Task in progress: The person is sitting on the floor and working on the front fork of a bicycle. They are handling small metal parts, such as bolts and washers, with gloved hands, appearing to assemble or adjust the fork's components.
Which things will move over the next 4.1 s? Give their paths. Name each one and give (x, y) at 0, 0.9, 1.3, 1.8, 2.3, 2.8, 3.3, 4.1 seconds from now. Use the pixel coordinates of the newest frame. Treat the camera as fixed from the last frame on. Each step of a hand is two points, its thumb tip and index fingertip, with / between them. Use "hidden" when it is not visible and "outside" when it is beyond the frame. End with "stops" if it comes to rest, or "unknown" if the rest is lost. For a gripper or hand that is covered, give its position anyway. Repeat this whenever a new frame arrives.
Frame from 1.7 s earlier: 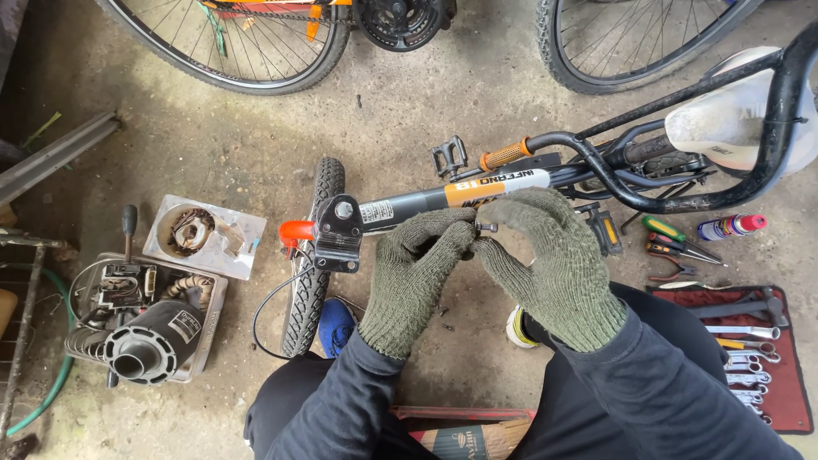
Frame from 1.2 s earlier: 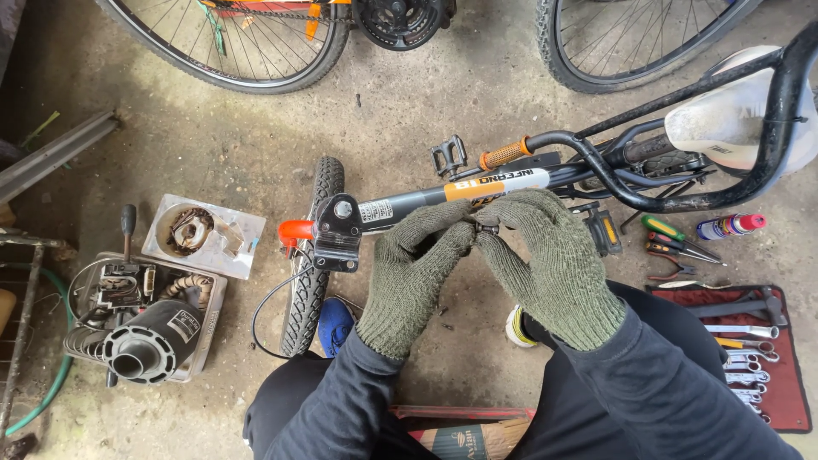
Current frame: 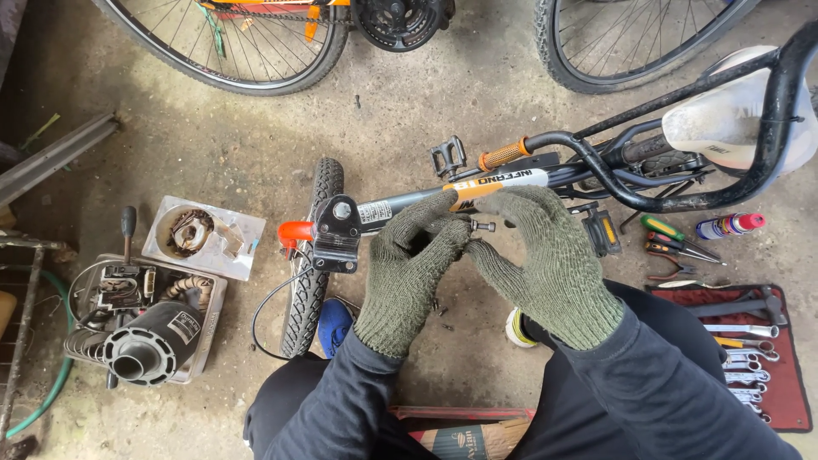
small metal bolt with nut and washer: (483, 226) (476, 221) (472, 220) (474, 227) (481, 216) (478, 221) (483, 214) (495, 200)
left hand: (464, 229)/(452, 200) (464, 228)/(452, 197) (469, 237)/(459, 190) (464, 232)/(461, 192) (472, 244)/(474, 204) (471, 247)/(481, 214) (480, 259)/(489, 210) (468, 251)/(474, 193)
right hand: (477, 250)/(483, 210) (488, 235)/(491, 214) (488, 233)/(491, 209) (486, 239)/(493, 219) (500, 229)/(504, 209) (492, 234)/(503, 211) (495, 238)/(506, 205) (498, 220)/(518, 200)

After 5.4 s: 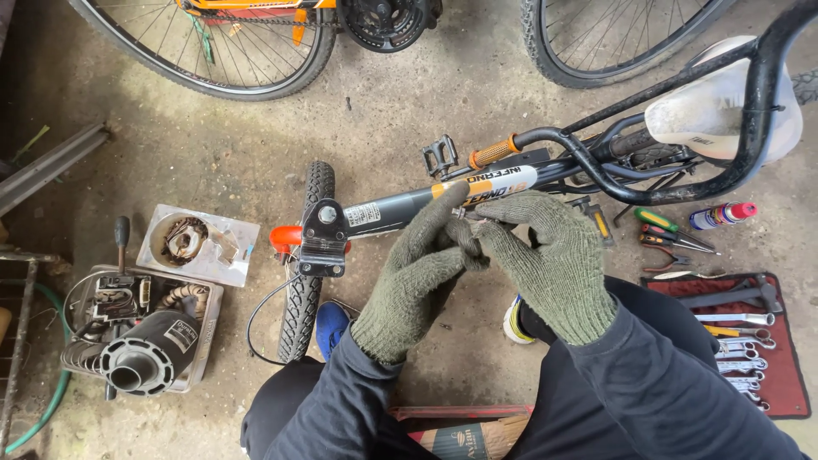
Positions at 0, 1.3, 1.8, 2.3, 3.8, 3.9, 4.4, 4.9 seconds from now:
left hand: (463, 252)/(466, 186) (474, 244)/(466, 210) (469, 242)/(458, 195) (466, 227)/(468, 213) (456, 221)/(462, 208) (454, 223)/(460, 207) (458, 226)/(459, 205) (455, 224)/(453, 201)
right hand: (485, 233)/(489, 212) (482, 238)/(487, 214) (480, 236)/(485, 217) (476, 241)/(479, 220) (462, 235)/(476, 210) (482, 232)/(481, 216) (477, 239)/(480, 212) (473, 239)/(479, 216)

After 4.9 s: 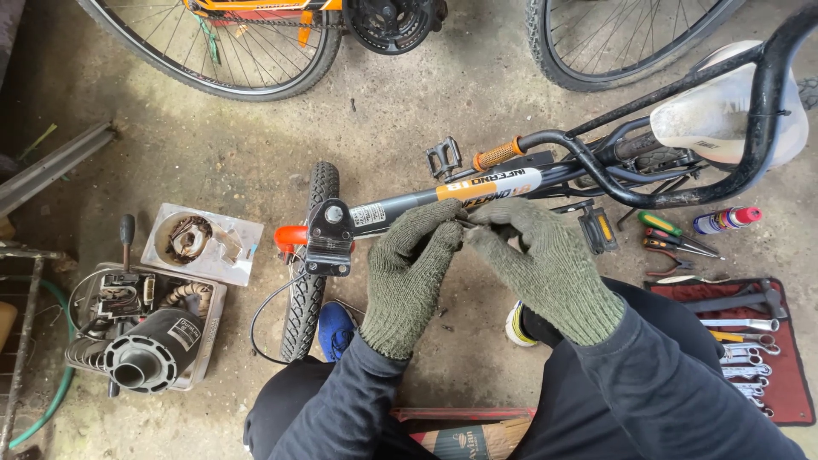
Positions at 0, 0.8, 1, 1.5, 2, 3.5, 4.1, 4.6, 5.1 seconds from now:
small metal bolt with nut and washer: (465, 224) (474, 227) (467, 221) (465, 217) (468, 216) (465, 220) (475, 209) (468, 242) (458, 274)
left hand: (457, 226)/(455, 204) (460, 227)/(460, 205) (464, 230)/(462, 209) (458, 226)/(458, 204) (456, 224)/(455, 205) (458, 214)/(459, 203) (450, 219)/(455, 203) (458, 243)/(463, 211) (441, 272)/(435, 241)
right hand: (474, 241)/(480, 218) (466, 254)/(479, 189) (485, 222)/(463, 234) (462, 228)/(464, 252) (499, 218)/(479, 234) (488, 233)/(482, 213) (489, 223)/(491, 202) (462, 251)/(463, 236) (458, 272)/(460, 272)

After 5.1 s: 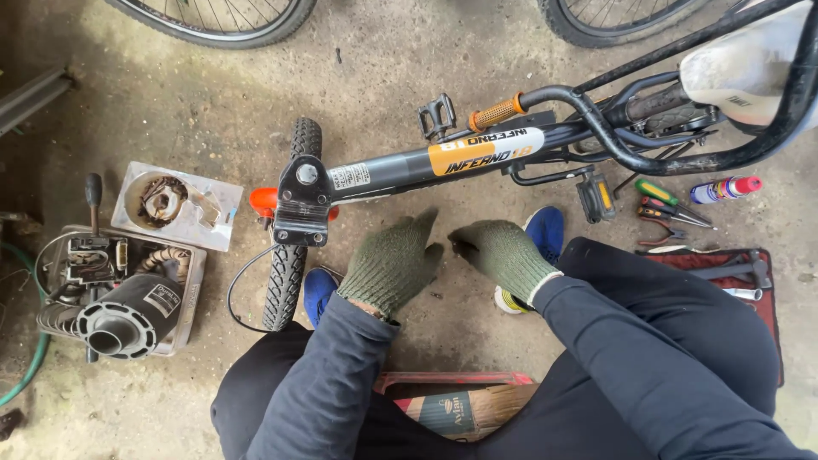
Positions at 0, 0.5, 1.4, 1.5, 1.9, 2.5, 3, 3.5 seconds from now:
small metal bolt with nut and washer: (455, 247) (444, 240) (429, 252) (429, 252) (429, 252) (429, 252) hidden hidden
black brake cable: (233, 281) (233, 281) (233, 281) (233, 281) (233, 281) (233, 281) (241, 299) (60, 397)
left hand: (436, 244)/(431, 212) (419, 267)/(411, 228) (382, 279)/(371, 243) (378, 271)/(364, 236) (343, 256)/(333, 231) (254, 297)/(230, 290) (262, 298)/(262, 290) (169, 278)/(169, 262)
right hand: (455, 245)/(457, 245) (450, 234)/(453, 247) (453, 242)/(455, 236) (448, 236)/(449, 225) (426, 231)/(431, 218) (427, 277)/(433, 253) (391, 311)/(399, 277) (402, 318)/(412, 288)

